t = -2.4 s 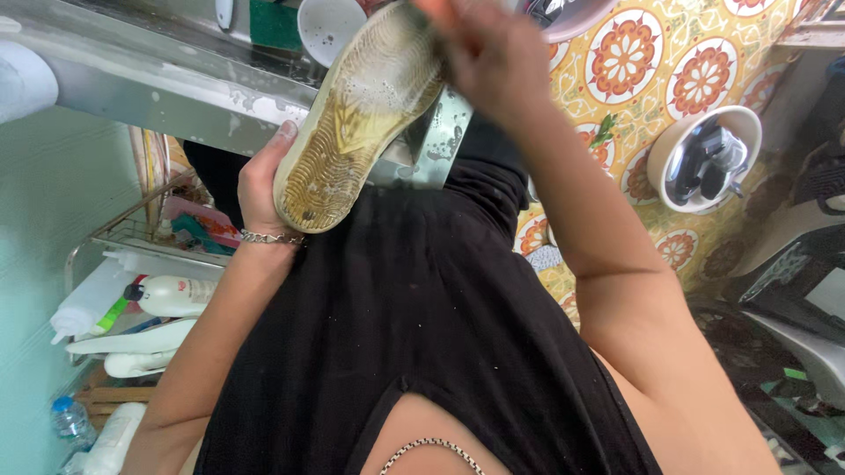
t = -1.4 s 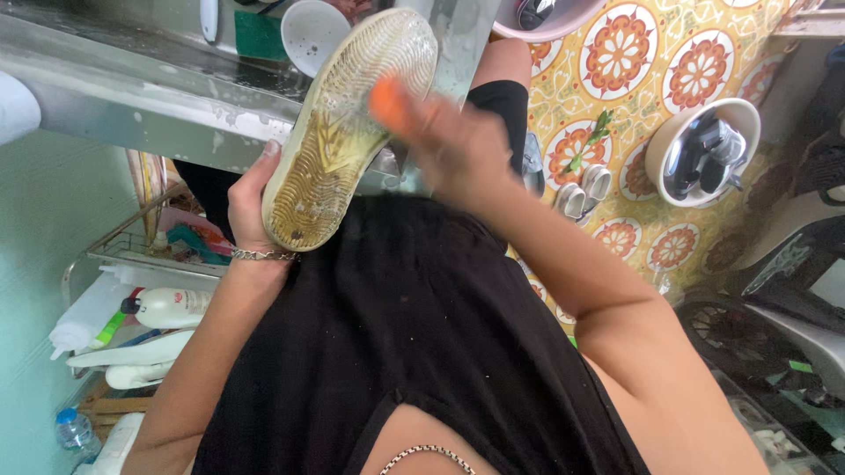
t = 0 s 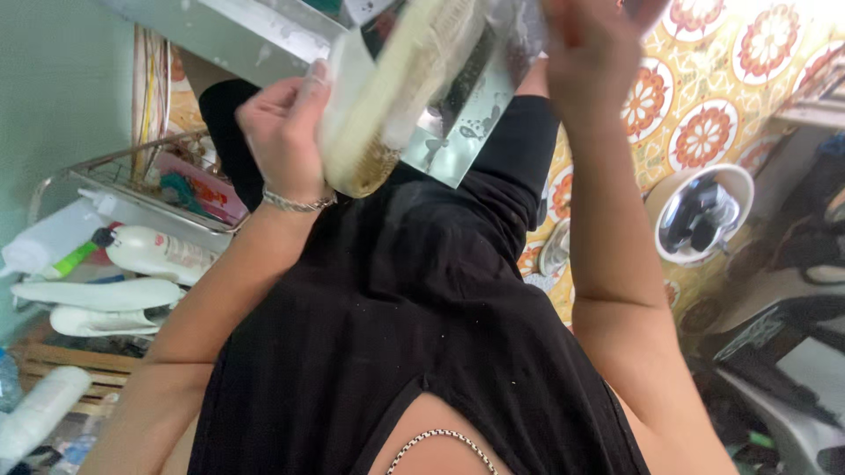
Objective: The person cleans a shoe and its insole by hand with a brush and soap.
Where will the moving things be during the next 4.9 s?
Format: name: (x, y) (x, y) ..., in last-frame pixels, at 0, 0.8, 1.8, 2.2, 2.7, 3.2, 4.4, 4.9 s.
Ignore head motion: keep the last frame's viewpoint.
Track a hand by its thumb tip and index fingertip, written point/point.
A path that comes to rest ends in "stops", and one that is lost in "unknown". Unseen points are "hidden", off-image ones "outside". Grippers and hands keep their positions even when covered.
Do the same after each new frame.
white sneaker with green and red stripe: (396, 86) (291, 65) (366, 80) (376, 83) (391, 69) (400, 83) (382, 123) (378, 116)
orange scrub brush: hidden hidden (420, 96) (443, 74) (423, 122) (480, 43) (491, 32) (444, 85)
left hand: (315, 71)/(333, 91) (314, 114)/(273, 77) (367, 148)/(325, 82) (372, 159)/(334, 94) (403, 161)/(370, 91) (404, 163)/(377, 96) (357, 208)/(335, 150) (342, 197)/(327, 144)
right hand: (555, 6)/(564, 9) (383, 23)/(387, 8) (427, 129)/(411, 63) (445, 74)/(434, 44) (435, 138)/(419, 100) (463, 69)/(460, 9) (475, 64)/outside (455, 110)/(450, 61)

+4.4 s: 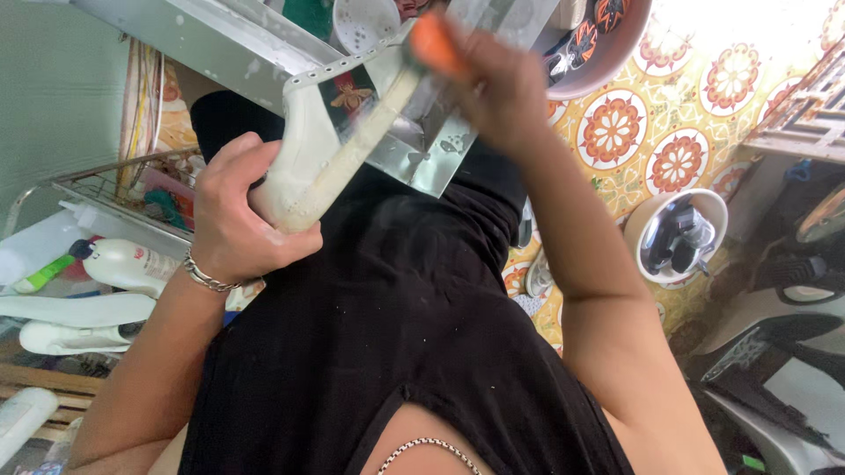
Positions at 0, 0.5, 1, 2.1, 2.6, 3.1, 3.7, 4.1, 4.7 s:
white sneaker with green and red stripe: (337, 129) (334, 124) (348, 83) (360, 78) (351, 71) (339, 74) outside (306, 2) outside
orange scrub brush: (442, 47) (399, 96) (441, 73) (483, 66) (437, 96) (514, 30) outside outside hidden
left hand: (311, 213)/(288, 154) (297, 202)/(281, 149) (307, 143)/(339, 34) (414, 106)/(421, 41) (403, 113)/(422, 40) (410, 106)/(409, 40) (329, 44)/outside (376, 31)/outside (448, 36)/outside
right hand: (430, 78)/(437, 10) (411, 121)/(403, 72) (429, 99)/(447, 34) (468, 81)/(500, 35) (434, 127)/(456, 74) (503, 46)/(527, 11) (381, 46)/(380, 32) outside unknown

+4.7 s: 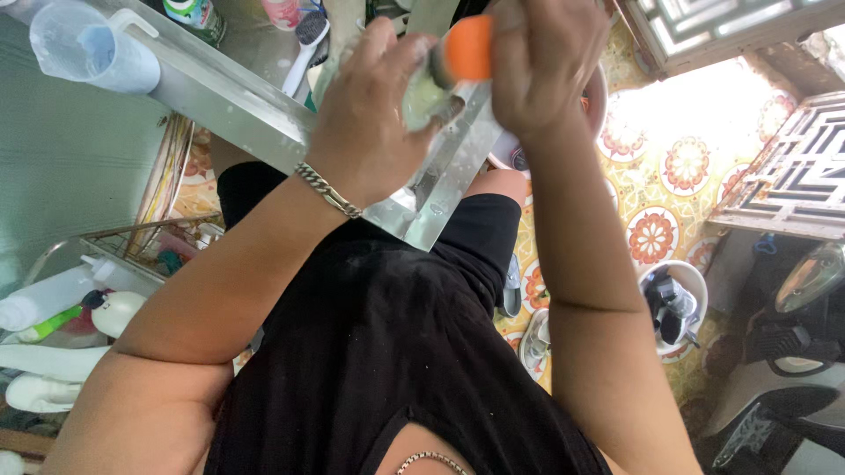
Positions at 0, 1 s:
white sneaker with green and red stripe: (403, 86) (386, 124)
left hand: (444, 113)/(430, 43) (399, 187)/(385, 116)

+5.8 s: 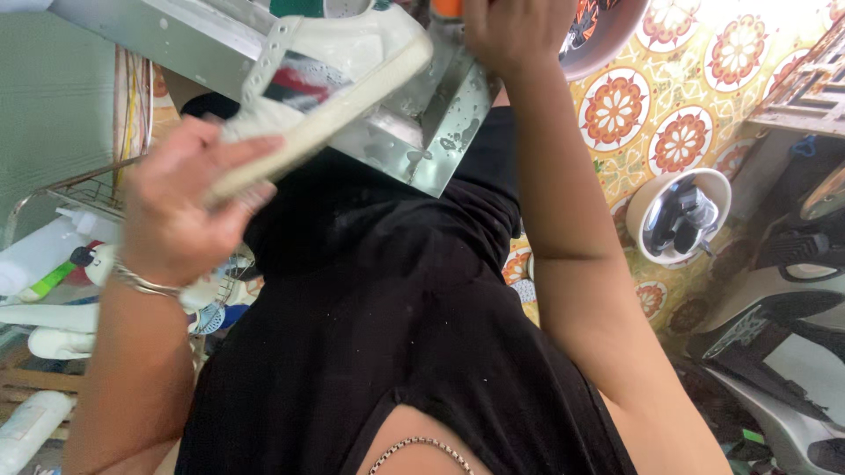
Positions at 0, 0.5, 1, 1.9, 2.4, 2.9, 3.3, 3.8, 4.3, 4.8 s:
white sneaker with green and red stripe: (323, 90) (245, 84) (330, 71) (450, 75) (392, 74) (305, 84) (313, 85) (312, 73) (303, 115) (323, 123)
orange scrub brush: hidden (424, 40) (466, 113) (546, 96) (422, 137) (438, 69) (449, 24) outside (408, 56) (419, 67)
left hand: (277, 185)/(277, 139) (369, 98)/outside (460, 114)/(469, 15) (487, 111)/(469, 43) (431, 122)/(399, 72) (284, 194)/(271, 177) (296, 179)/(261, 171) (284, 104)/(265, 118) (293, 83)/(333, 72) (343, 155)/(355, 89)

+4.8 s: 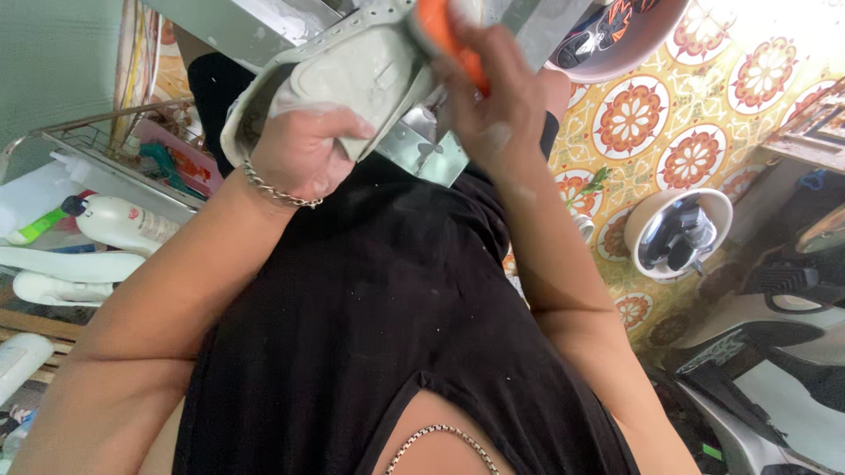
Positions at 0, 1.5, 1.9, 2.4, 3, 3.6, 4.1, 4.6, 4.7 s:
white sneaker with green and red stripe: (341, 86) (371, 74) (372, 71) (359, 66) (373, 62) (380, 50) (388, 40) (385, 76) (356, 81)
orange scrub brush: (449, 40) (512, 38) (454, 77) (425, 73) (370, 142) (372, 101) (364, 80) (524, 29) (504, 42)
left hand: (357, 123)/(380, 53) (356, 118)/(397, 48) (363, 116)/(391, 41) (333, 91)/(389, 32) (319, 19)/(402, 16) (301, 15)/(393, 42) (228, 29)/(405, 2) (315, 87)/(428, 55) (399, 162)/(434, 91)
right hand: (427, 69)/(440, 36) (501, 48)/(513, 20) (464, 97)/(470, 46) (447, 107)/(443, 64) (414, 134)/(397, 112) (403, 109)/(395, 58) (398, 109)/(382, 60) (493, 53)/(506, 23) (480, 66)/(495, 42)

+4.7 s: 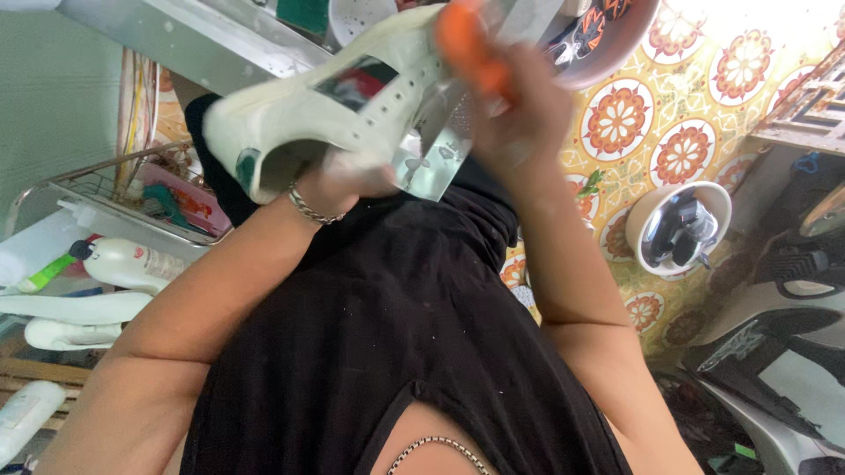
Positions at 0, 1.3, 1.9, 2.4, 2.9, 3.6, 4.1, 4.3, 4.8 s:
white sneaker with green and red stripe: (337, 103) (360, 91) (356, 100) (365, 94) (282, 43) (300, 53) (357, 73) (351, 78) (336, 61)
orange scrub brush: (473, 53) (322, 137) (378, 76) (346, 154) outside outside (457, 4) (403, 43) (351, 91)
left hand: (383, 176)/(414, 105) (446, 214)/(447, 147) (442, 205)/(430, 177) (445, 192)/(445, 154) (83, 32)/outside (339, 118)/(329, 45) (390, 145)/(392, 117) (389, 149)/(392, 101) (383, 153)/(389, 89)
right hand: (453, 78)/(463, 54) (370, 155)/(345, 123) (400, 104)/(363, 68) (386, 154)/(348, 129) outside (427, 6)/outside (418, 24)/outside (410, 52)/(421, 20) (380, 114)/(371, 71)

